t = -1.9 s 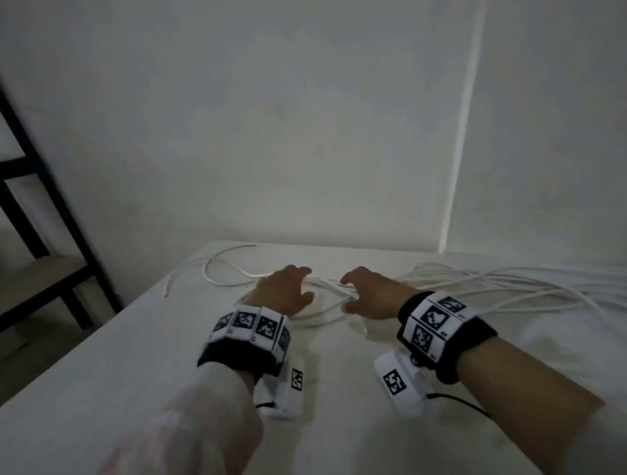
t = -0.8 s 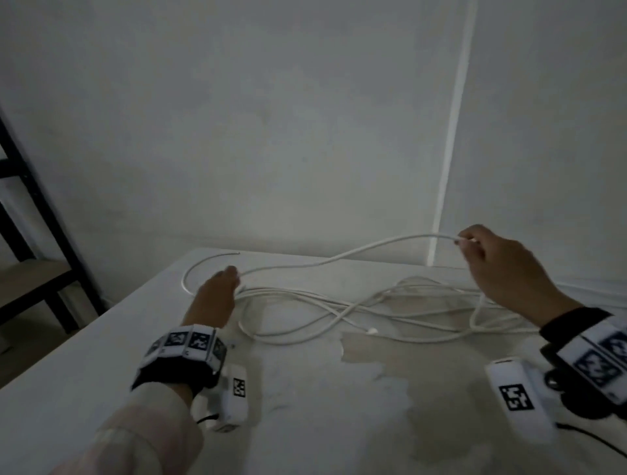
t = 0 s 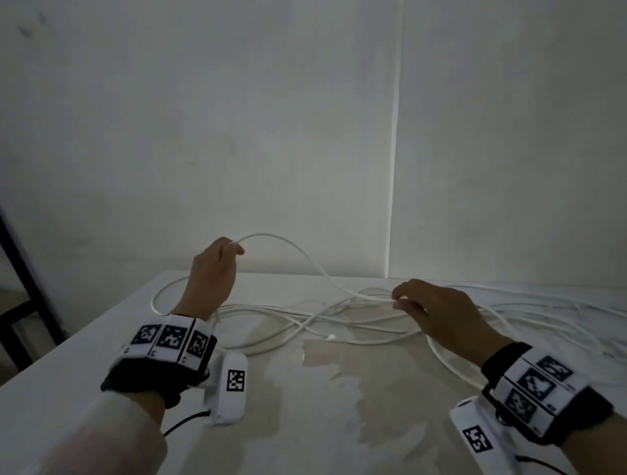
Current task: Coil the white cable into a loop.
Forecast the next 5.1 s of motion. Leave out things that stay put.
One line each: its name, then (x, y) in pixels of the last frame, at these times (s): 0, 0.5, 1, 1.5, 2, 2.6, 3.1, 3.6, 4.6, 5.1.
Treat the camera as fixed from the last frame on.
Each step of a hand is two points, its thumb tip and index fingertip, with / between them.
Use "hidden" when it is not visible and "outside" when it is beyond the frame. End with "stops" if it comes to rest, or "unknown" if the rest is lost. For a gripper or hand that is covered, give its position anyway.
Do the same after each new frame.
white cable: (328, 277) (315, 302) (314, 289) (316, 299) (320, 298) (318, 299) (330, 301) (322, 298) (334, 292) (333, 286)
left hand: (230, 242)/(243, 255) (291, 242)/(302, 247) (303, 260)/(319, 273) (314, 275)/(315, 286) (316, 274)/(325, 280) (319, 263)/(307, 270) (280, 275)/(295, 287) (310, 279)/(296, 266) (299, 270)/(311, 300) (303, 261)/(317, 283)
right hand: (391, 302)/(393, 299) (334, 287)/(342, 297) (323, 256)/(328, 261) (329, 258)/(326, 267) (328, 261)/(322, 281) (328, 261)/(321, 272) (342, 267)/(342, 276) (339, 263)/(344, 275) (357, 262)/(362, 273) (354, 262)/(359, 276)

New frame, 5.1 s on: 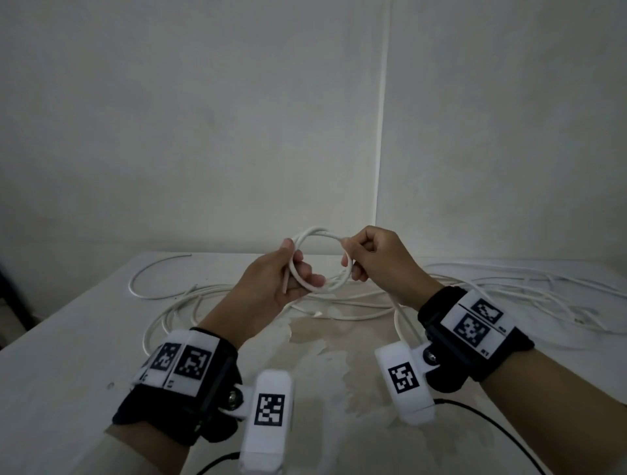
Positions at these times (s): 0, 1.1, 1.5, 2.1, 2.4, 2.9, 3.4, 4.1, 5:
white cable: (321, 261) (257, 253) (283, 257) (314, 281) (322, 281) (325, 267) (338, 263) (260, 242) (306, 240)
left hand: (290, 236)/(305, 258) (232, 220)/(239, 242) (274, 236)/(290, 261) (298, 240)/(302, 266) (304, 247)/(305, 276) (309, 234)/(307, 260) (317, 229)/(319, 257) (228, 214)/(234, 235) (287, 225)/(301, 248)
right hand: (342, 237)/(348, 251) (298, 287)/(307, 298) (274, 255)/(285, 263) (304, 237)/(309, 258) (312, 239)/(329, 263) (337, 223)/(334, 249) (349, 222)/(347, 238) (378, 255)/(366, 233) (311, 283)/(303, 288)

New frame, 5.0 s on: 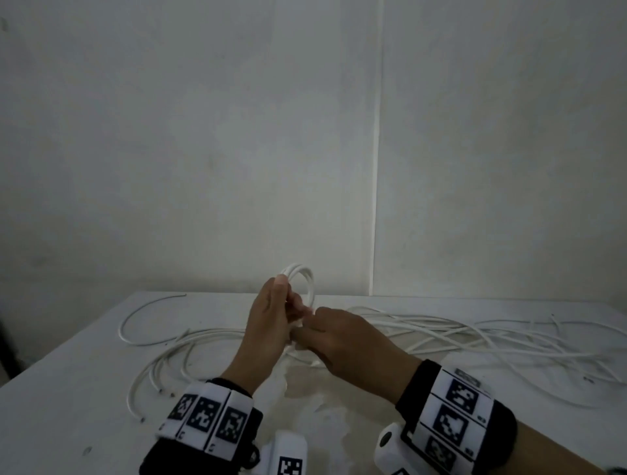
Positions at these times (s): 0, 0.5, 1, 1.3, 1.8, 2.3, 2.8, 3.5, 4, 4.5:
white cable: (302, 291) (330, 332) (316, 310) (320, 304) (321, 304) (253, 280) (242, 278) (319, 321) (326, 331) (321, 314)
left hand: (282, 275)/(296, 299) (309, 292)/(320, 325) (283, 267)/(283, 303) (285, 270)/(294, 305) (295, 268)/(293, 299) (217, 252)/(216, 278) (212, 254)/(221, 279) (301, 280)/(321, 308) (324, 287)/(303, 319) (297, 273)/(286, 311)
right hand: (306, 338)/(298, 342) (323, 287)/(338, 287) (325, 271)/(315, 300) (335, 264)/(328, 289) (337, 264)/(328, 288) (367, 293)/(353, 289) (302, 340)/(299, 336) (297, 303)/(321, 288) (310, 287)/(301, 284) (327, 267)/(307, 282)

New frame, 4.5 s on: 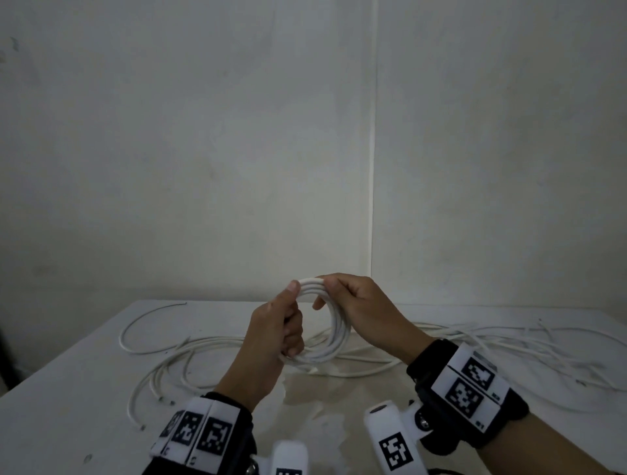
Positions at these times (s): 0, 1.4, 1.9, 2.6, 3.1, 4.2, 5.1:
white cable: (318, 320) (265, 288) (231, 277) (297, 297) (332, 356) (350, 362) (335, 348)
left hand: (295, 281)/(284, 317) (225, 262)/(229, 288) (190, 254)/(201, 278) (278, 277)/(290, 303) (315, 305)/(316, 343) (323, 297)/(320, 347) (305, 295)/(306, 336)
right hand: (323, 275)/(305, 290) (347, 294)/(331, 287) (303, 367)/(302, 365) (292, 349)/(299, 355) (314, 306)/(324, 311) (342, 293)/(347, 319) (331, 322)/(334, 328)

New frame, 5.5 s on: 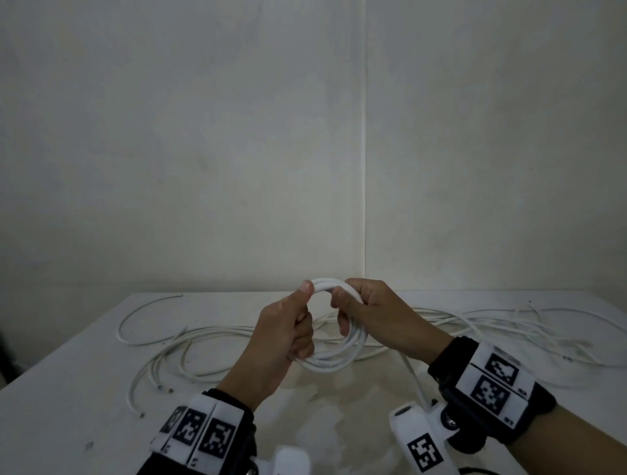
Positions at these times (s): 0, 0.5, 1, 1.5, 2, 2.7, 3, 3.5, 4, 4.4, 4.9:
white cable: (329, 325) (335, 324) (338, 337) (327, 331) (323, 309) (337, 321) (320, 313) (333, 318) (333, 317) (339, 326) (330, 313)
left hand: (313, 283)/(294, 318) (315, 284)/(314, 326) (324, 280)/(313, 318) (306, 277)/(291, 312) (291, 262)/(289, 300) (325, 272)/(322, 308) (295, 267)/(294, 299) (310, 274)/(306, 311) (311, 271)/(308, 310) (322, 280)/(316, 315) (308, 264)/(308, 301)
right hand: (329, 287)/(331, 307) (335, 275)/(341, 304) (327, 282)/(337, 312) (342, 289)/(335, 296) (333, 277)/(325, 286) (336, 279)/(334, 283) (355, 293)/(335, 300) (346, 275)/(334, 281) (334, 296)/(332, 251) (328, 312)/(328, 276) (342, 276)/(328, 283)

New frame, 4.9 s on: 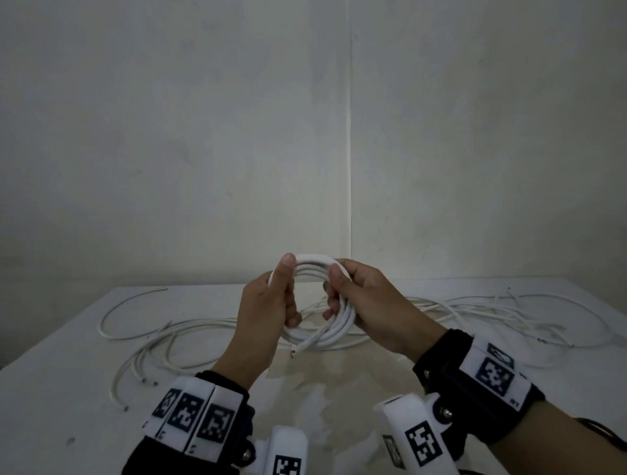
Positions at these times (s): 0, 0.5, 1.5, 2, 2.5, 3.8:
white cable: (313, 302) (325, 314) (308, 310) (321, 328) (317, 314) (341, 324)
left hand: (291, 253)/(292, 289) (296, 260)/(309, 307) (270, 270)/(289, 299) (306, 265)/(308, 313) (276, 267)/(289, 306) (318, 273)/(333, 279)
right hand: (325, 264)/(311, 271) (314, 269)/(312, 285) (312, 296)/(310, 280) (317, 299)/(316, 301) (319, 285)/(312, 284) (343, 295)/(335, 294)

